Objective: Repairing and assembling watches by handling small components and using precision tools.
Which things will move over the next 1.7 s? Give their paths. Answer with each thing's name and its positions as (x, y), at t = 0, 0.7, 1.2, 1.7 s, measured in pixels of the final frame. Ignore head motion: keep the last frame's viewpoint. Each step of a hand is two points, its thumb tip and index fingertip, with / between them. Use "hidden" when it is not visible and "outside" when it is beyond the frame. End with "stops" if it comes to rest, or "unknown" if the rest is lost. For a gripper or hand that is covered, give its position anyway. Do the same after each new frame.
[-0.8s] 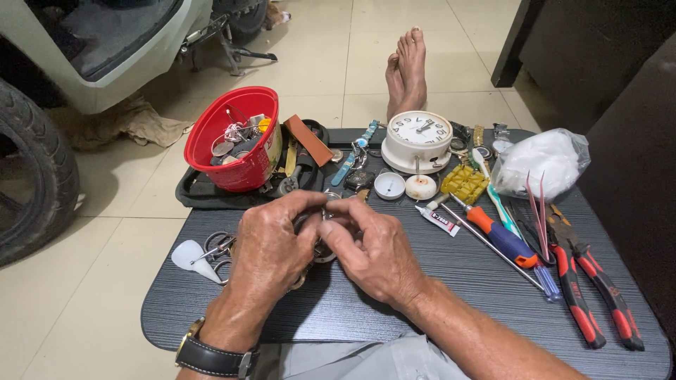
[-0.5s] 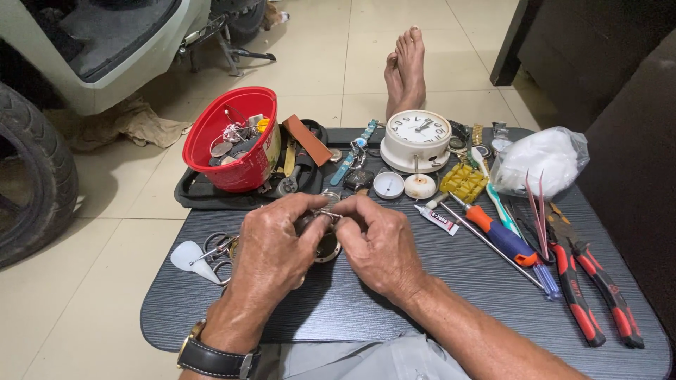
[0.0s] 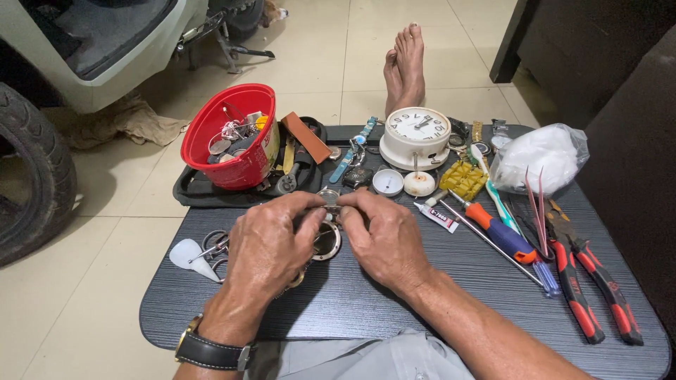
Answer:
silver metal watch band: (330, 209) (268, 212) (259, 217) (259, 217)
gold wristwatch: (476, 133) (476, 133) (477, 147) (472, 104)
left hand: (317, 218)/(324, 208) (275, 209)/(277, 200) (342, 205)/(344, 202) (390, 218)/(389, 204)
right hand: (350, 209)/(335, 204) (478, 144)/(493, 139) (470, 150)/(486, 146) (481, 99)/(496, 95)

